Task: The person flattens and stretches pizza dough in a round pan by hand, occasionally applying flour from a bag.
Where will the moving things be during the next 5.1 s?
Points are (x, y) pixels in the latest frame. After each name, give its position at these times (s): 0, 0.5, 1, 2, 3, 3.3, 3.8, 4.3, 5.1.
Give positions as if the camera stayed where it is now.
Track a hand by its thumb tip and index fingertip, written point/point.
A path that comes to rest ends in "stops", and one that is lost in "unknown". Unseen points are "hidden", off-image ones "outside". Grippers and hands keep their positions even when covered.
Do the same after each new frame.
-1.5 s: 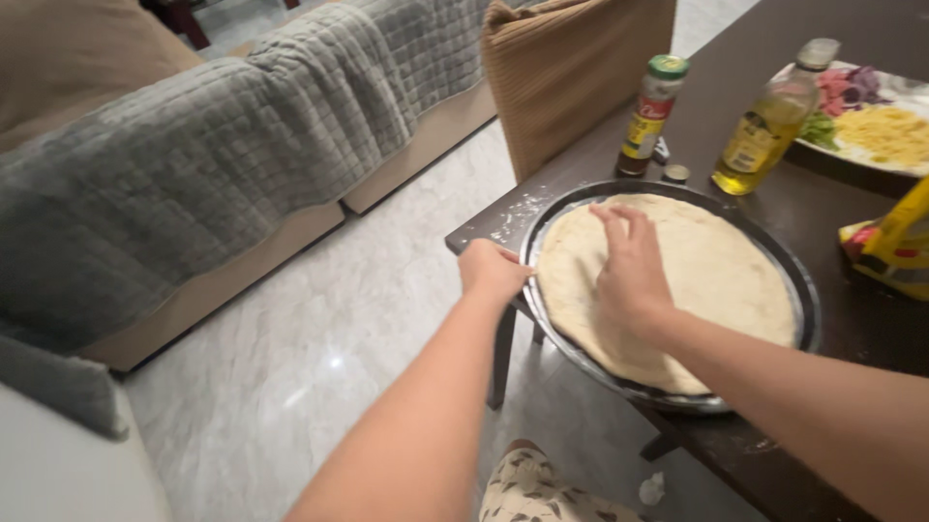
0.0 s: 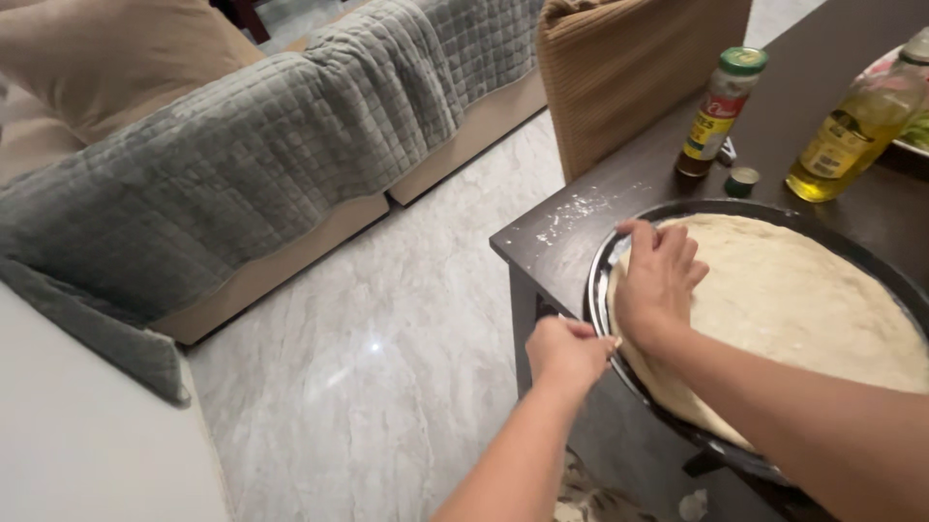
round black pizza pan: (769, 342) (760, 356) (781, 343) (770, 372) (782, 364) (784, 380) (795, 361) (782, 365) (773, 379)
flattened pizza dough: (771, 335) (756, 348) (776, 337) (769, 364) (780, 361) (779, 375) (790, 360) (781, 360) (770, 375)
left hand: (613, 339)/(595, 341) (579, 289)/(564, 311) (612, 271)/(585, 279) (614, 364)/(610, 376) (596, 313)/(577, 314) (605, 336)/(590, 343) (630, 345)/(612, 363) (652, 387)/(636, 414) (605, 363)/(590, 377)
right hand: (627, 272)/(626, 227) (650, 252)/(641, 201) (640, 231)/(634, 222) (662, 254)/(657, 235) (656, 255)/(655, 227) (632, 257)/(628, 247) (661, 236)/(658, 228) (691, 251)/(695, 221) (668, 265)/(662, 246)

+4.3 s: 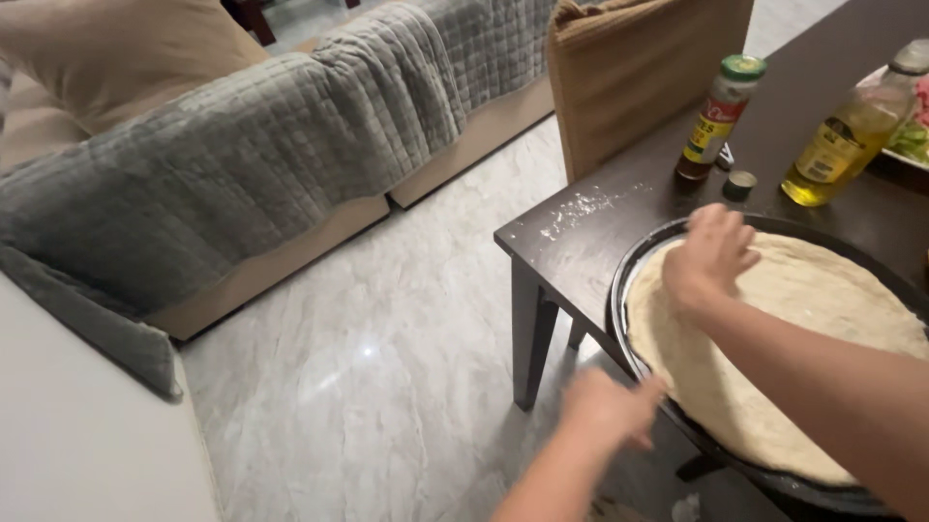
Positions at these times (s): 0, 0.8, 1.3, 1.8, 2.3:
round black pizza pan: (780, 361) (770, 373) (780, 378) (797, 397) (783, 371)
flattened pizza dough: (778, 357) (767, 371) (774, 375) (788, 392) (779, 362)
left hand: (651, 379)/(634, 406) (605, 355)/(589, 369) (633, 388)/(620, 412) (617, 316)/(595, 319) (607, 343)/(594, 358)
right hand: (693, 249)/(697, 220) (669, 262)/(664, 243) (685, 251)/(679, 232) (652, 255)/(646, 243) (671, 249)/(666, 231)

